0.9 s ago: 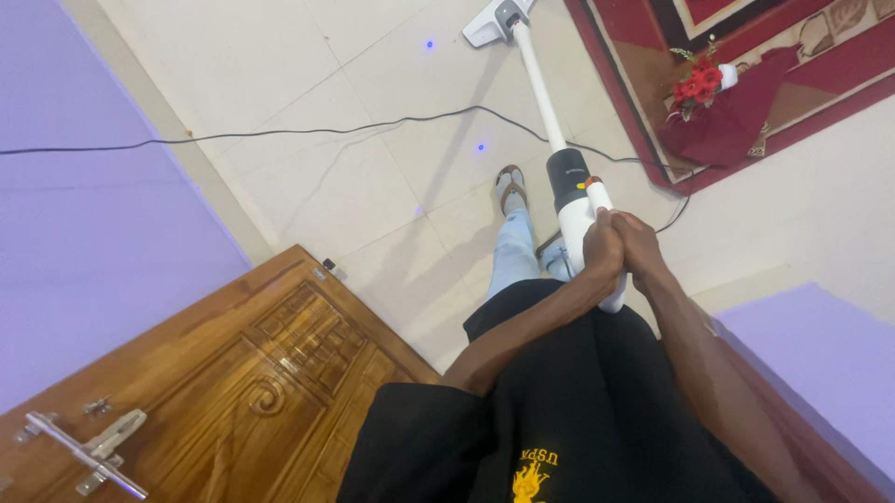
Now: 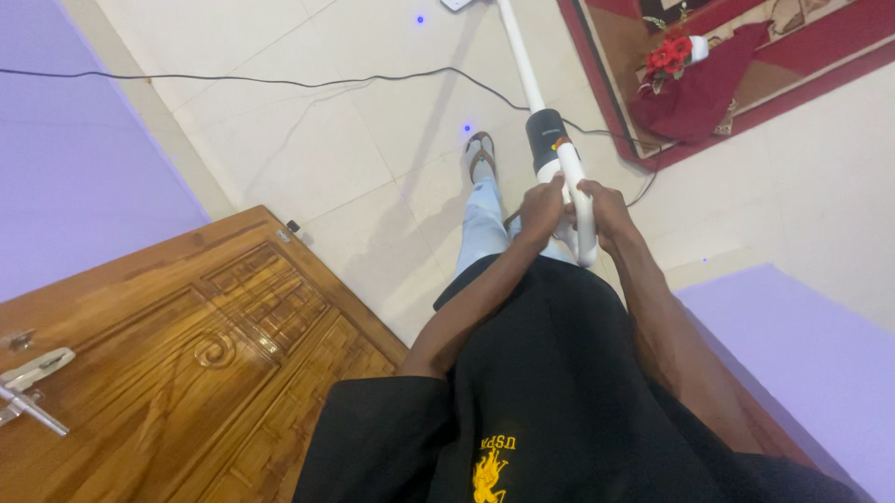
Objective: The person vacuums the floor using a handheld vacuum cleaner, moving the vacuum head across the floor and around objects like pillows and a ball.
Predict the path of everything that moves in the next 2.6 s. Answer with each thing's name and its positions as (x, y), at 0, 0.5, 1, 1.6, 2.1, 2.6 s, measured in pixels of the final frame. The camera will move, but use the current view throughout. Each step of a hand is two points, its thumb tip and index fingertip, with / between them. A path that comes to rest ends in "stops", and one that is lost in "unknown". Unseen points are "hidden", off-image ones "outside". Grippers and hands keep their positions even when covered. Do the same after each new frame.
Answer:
white and black corded stick vacuum cleaner: (547, 140) (551, 136) (542, 135) (479, 55) outside outside
left hand: (558, 174)/(566, 196) (579, 169)/(584, 193) (579, 157)/(593, 170) (524, 67)/(544, 96) outside outside
right hand: (583, 182)/(571, 191) (588, 181)/(575, 190) (590, 158)/(577, 172) (542, 75)/(531, 90) outside outside

